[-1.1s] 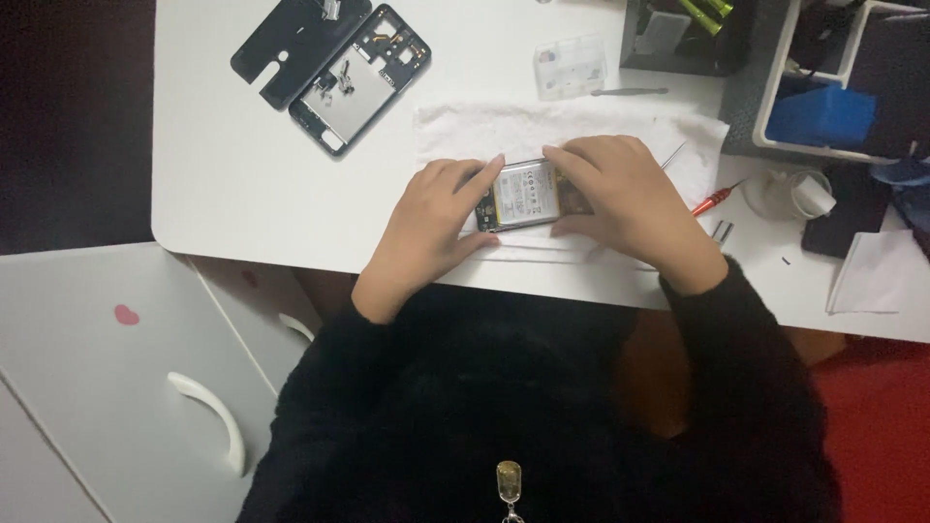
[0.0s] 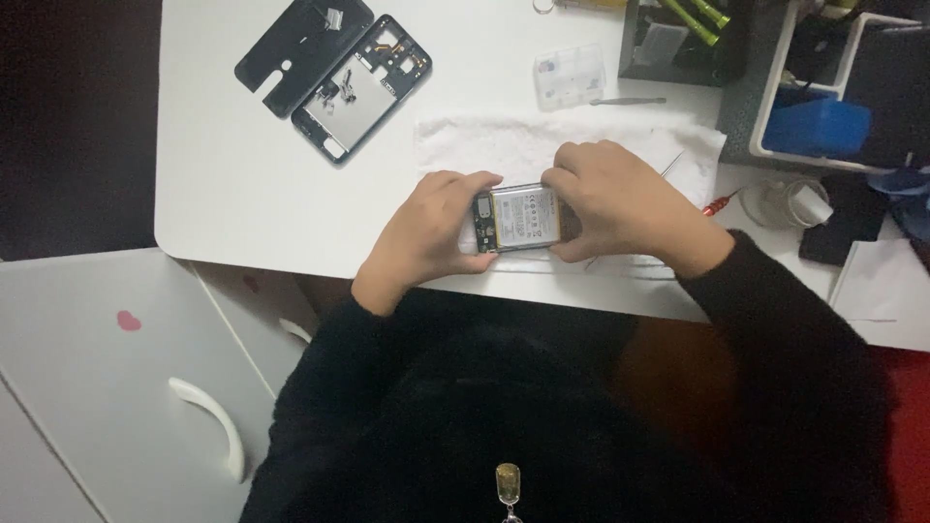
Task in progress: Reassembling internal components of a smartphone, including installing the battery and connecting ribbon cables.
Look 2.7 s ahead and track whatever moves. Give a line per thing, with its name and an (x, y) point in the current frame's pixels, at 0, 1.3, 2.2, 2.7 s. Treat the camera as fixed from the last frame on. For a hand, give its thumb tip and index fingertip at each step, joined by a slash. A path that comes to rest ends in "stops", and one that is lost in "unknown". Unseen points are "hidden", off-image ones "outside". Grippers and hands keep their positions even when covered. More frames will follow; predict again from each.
opened smartphone with exposed battery: (532, 215) outside outside outside
left hand: (491, 254)/(495, 177) (449, 175)/(397, 116) (419, 156)/(383, 121) (390, 152)/(354, 122)
right hand: (558, 246)/(558, 189) (490, 35)/outside (468, 39)/(498, 10) (456, 37)/outside

